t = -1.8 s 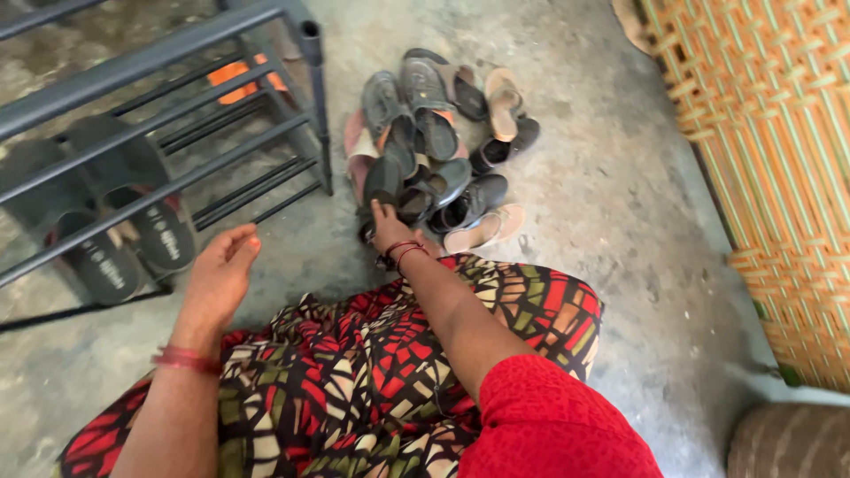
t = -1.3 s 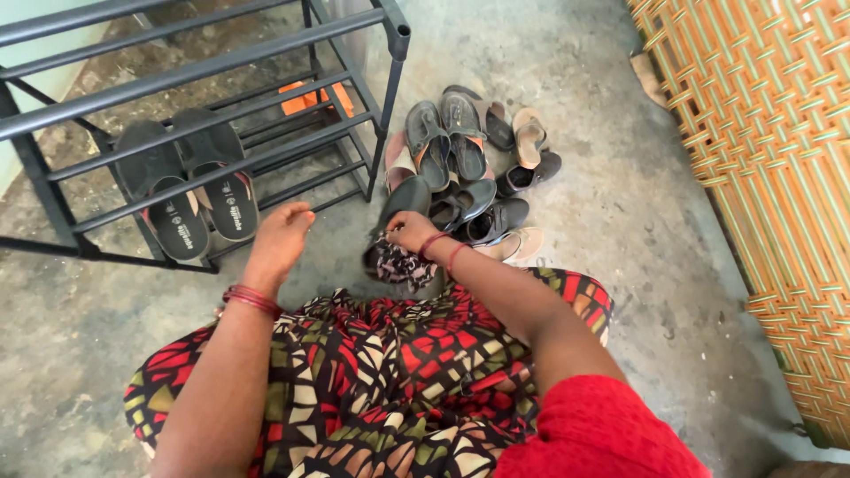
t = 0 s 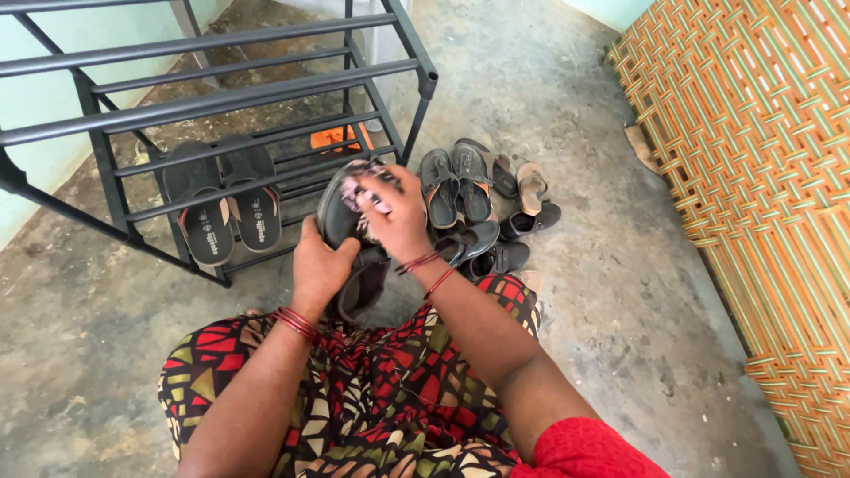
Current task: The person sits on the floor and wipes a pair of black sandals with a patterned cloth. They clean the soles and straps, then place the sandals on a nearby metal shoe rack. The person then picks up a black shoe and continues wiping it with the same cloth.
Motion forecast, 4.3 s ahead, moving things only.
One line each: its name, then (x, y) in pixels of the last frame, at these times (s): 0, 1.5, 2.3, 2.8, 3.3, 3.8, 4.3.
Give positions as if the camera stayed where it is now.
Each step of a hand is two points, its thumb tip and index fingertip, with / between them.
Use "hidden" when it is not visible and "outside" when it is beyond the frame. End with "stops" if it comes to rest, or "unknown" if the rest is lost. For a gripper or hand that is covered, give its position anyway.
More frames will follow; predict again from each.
black strap shoe: (353, 239) (359, 228) (360, 222) (360, 224) (359, 225) (356, 226) (352, 222)
pink and black patterned cloth: (364, 190) (356, 193) (401, 196) (346, 209) (347, 206) (342, 208) (348, 203)
left hand: (351, 238)/(319, 217) (358, 229)/(324, 207) (358, 230)/(326, 203) (356, 224)/(328, 201) (355, 224)/(324, 201) (356, 221)/(325, 204) (348, 222)/(314, 180)
right hand: (360, 198)/(360, 177) (361, 210)/(368, 178) (407, 173)/(412, 158) (361, 213)/(356, 195) (362, 210)/(357, 195) (360, 212)/(355, 196) (363, 212)/(356, 205)

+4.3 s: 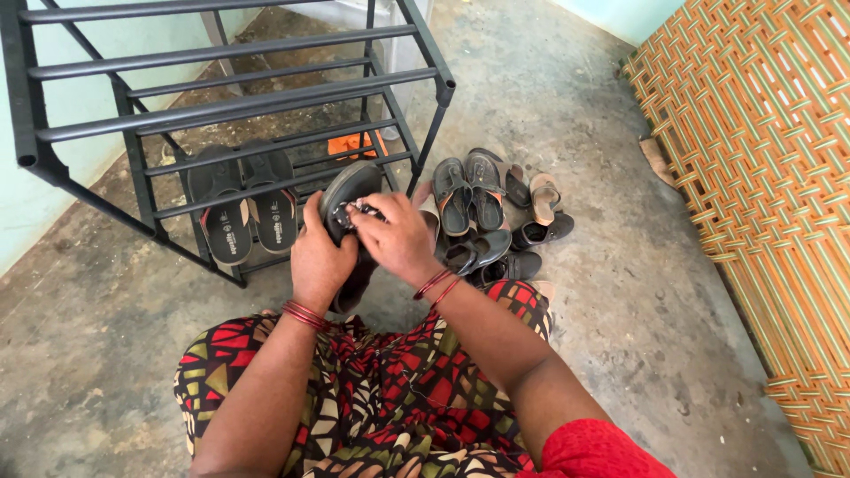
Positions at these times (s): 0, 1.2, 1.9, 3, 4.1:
black strap shoe: (352, 232) (361, 240) (364, 238) (335, 228) (362, 246)
pink and black patterned cloth: (348, 214) (364, 206) (370, 205) (368, 231) (391, 220)
left hand: (348, 232)/(315, 191) (354, 233)/(336, 180) (353, 235)/(334, 179) (320, 205)/(309, 176) (353, 231)/(338, 188)
right hand: (362, 222)/(356, 215) (366, 212)/(359, 203) (371, 215)/(363, 203) (368, 229)/(372, 218) (390, 201)/(391, 184)

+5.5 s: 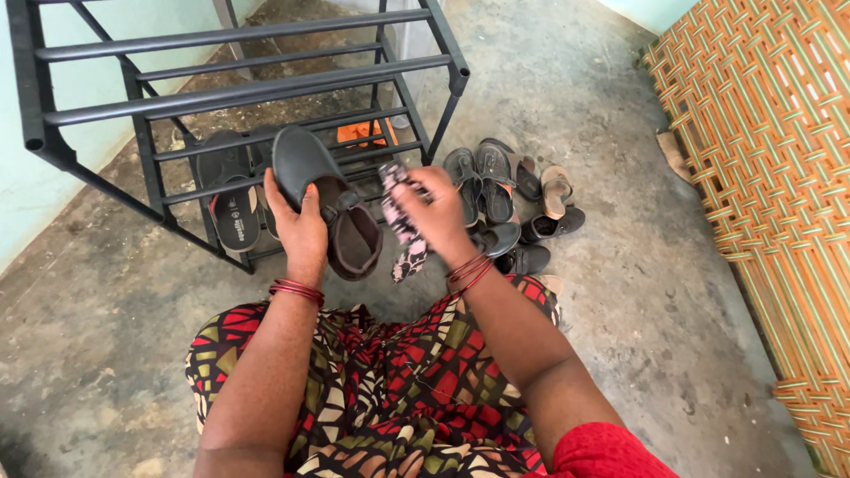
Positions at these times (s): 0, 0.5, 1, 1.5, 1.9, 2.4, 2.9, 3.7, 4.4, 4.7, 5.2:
black strap shoe: (329, 202) (321, 198) (329, 198) (315, 197) (346, 189) (341, 179) (340, 168) (379, 194) (374, 198) (379, 200) (380, 191)
pink and black patterned cloth: (402, 223) (357, 218) (362, 223) (406, 234) (372, 223) (397, 215) (360, 207) (403, 205) (383, 194) (403, 173) (399, 189)
left hand: (311, 188)/(269, 170) (310, 190)/(265, 173) (325, 192)/(274, 165) (298, 182)/(251, 169) (331, 188)/(288, 169) (308, 185)/(344, 189) (330, 191)/(325, 183) (360, 206)/(359, 201) (356, 208)/(349, 201) (377, 218)/(349, 195) (386, 222)/(345, 188)
right hand: (396, 190)/(402, 177) (358, 235)/(352, 223) (361, 241)/(353, 226) (404, 205)/(395, 197) (346, 281)/(353, 256) (371, 237)/(398, 215) (359, 240)/(356, 220) (393, 183)/(395, 174) (393, 192)/(396, 180) (415, 164)/(413, 155) (411, 184)/(409, 176)

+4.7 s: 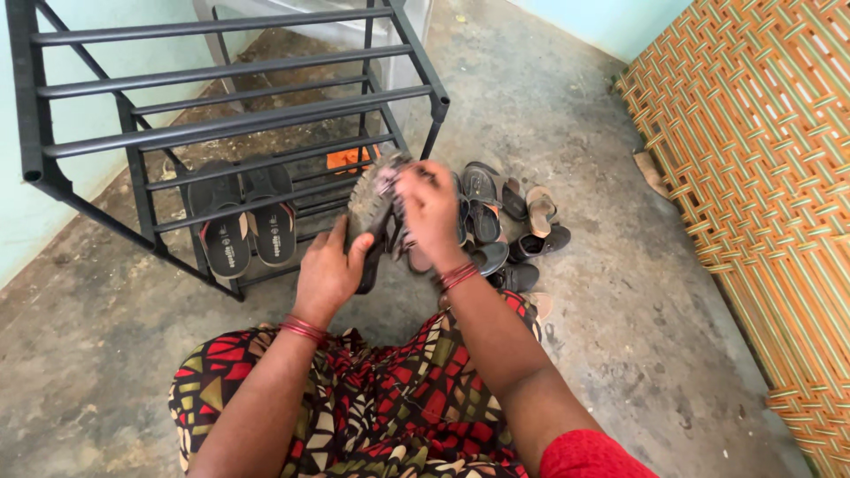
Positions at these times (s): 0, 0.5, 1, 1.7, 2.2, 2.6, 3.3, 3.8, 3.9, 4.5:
black strap shoe: (371, 219) (371, 210) (371, 227) (354, 210) (355, 210) (360, 215) (376, 215) (354, 202) (350, 198) (365, 208)
pink and black patterned cloth: (393, 193) (390, 208) (367, 203) (400, 236) (373, 213) (418, 234) (393, 208) (415, 244) (423, 216) (400, 269)
left hand: (369, 236)/(341, 215) (377, 240)/(337, 208) (347, 230)/(361, 254) (307, 206)/(362, 213) (323, 208)/(362, 213) (324, 211)/(366, 213) (364, 232)/(348, 216) (324, 217)/(343, 223) (314, 214)/(339, 224) (349, 233)/(338, 213)
right hand: (405, 183)/(402, 175) (401, 203)/(399, 195) (373, 220)/(374, 209) (402, 195)/(400, 183) (375, 225)/(373, 193) (417, 193)/(418, 184) (388, 227)/(388, 206) (415, 210)/(406, 201) (441, 179)/(441, 168) (384, 237)/(372, 228)

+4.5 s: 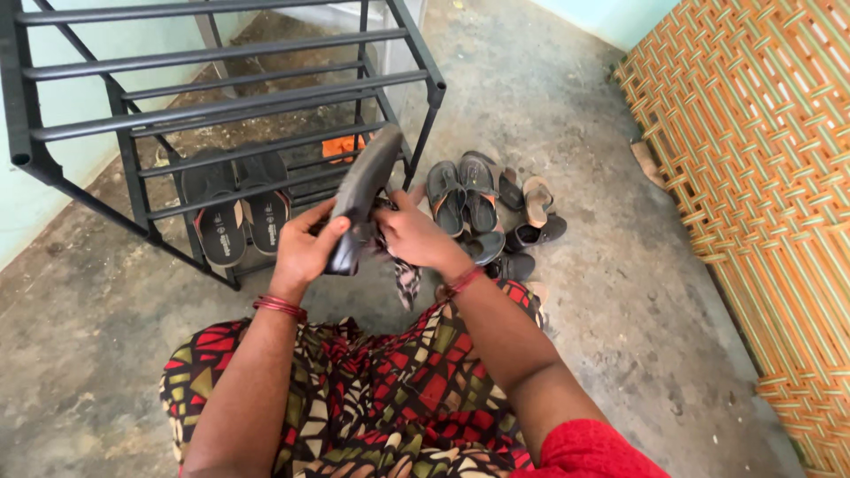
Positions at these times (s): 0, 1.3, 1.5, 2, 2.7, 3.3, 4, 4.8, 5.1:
black strap shoe: (361, 198) (319, 193) (326, 203) (302, 187) (327, 185) (373, 184) (336, 198) (338, 209) (350, 216)
pink and black patterned cloth: (397, 259) (347, 225) (365, 257) (333, 221) (422, 212) (420, 192) (397, 248) (401, 240) (398, 200)
left hand: (345, 223)/(334, 204) (287, 198)/(325, 190) (298, 201)/(330, 195) (276, 200)/(308, 189) (326, 207)/(322, 196) (380, 230)/(342, 198) (306, 215)/(339, 210) (330, 225)/(335, 206) (332, 223)/(342, 217)
right hand: (380, 227)/(368, 219) (333, 255)/(335, 224) (353, 248)/(353, 228) (337, 257)/(316, 255) (447, 157)/(434, 163) (448, 170)/(451, 147) (395, 198)/(375, 202) (384, 207)/(387, 187) (401, 189)/(399, 173)

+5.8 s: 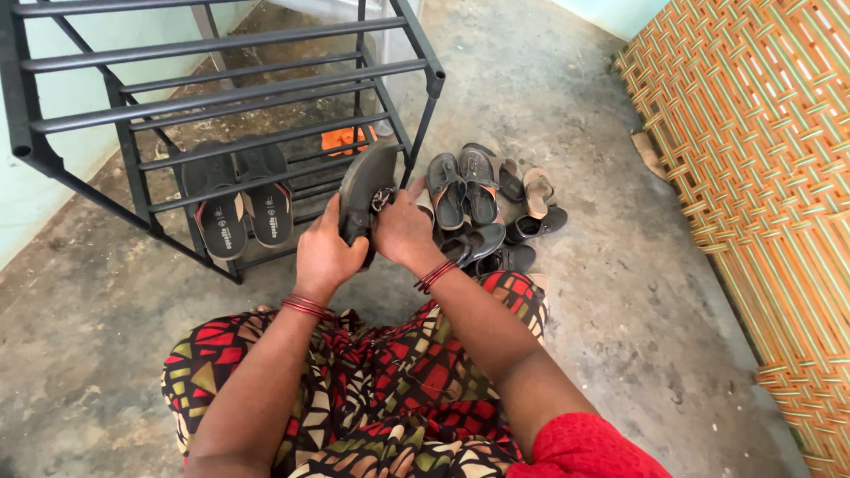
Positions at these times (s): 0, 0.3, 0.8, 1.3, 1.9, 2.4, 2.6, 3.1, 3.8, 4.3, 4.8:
black strap shoe: (363, 202) (372, 205) (342, 197) (354, 200) (378, 209) (347, 191) (345, 195) (350, 208) (353, 207) (342, 197) (326, 182)
pink and black patterned cloth: (382, 200) (402, 265) (441, 188) (384, 170) (405, 267) (447, 191) (448, 190) (418, 197) (412, 201) (367, 173) (401, 201)
left hand: (360, 236)/(334, 191) (354, 234)/(340, 196) (322, 210)/(316, 202) (345, 221)/(332, 195) (358, 234)/(350, 198) (316, 208)/(313, 197) (316, 209)/(311, 198) (331, 212)/(315, 201) (335, 209)/(319, 202) (332, 207)/(322, 196) (316, 192)/(304, 189)
right hand: (378, 227)/(388, 219) (378, 222)/(380, 224) (458, 158)/(471, 140) (374, 209)/(368, 199) (380, 227)/(389, 225) (464, 152)/(461, 149) (455, 164)/(473, 141) (423, 170)/(429, 153) (412, 177)/(419, 157) (365, 233)/(354, 215) (394, 197)/(399, 176)

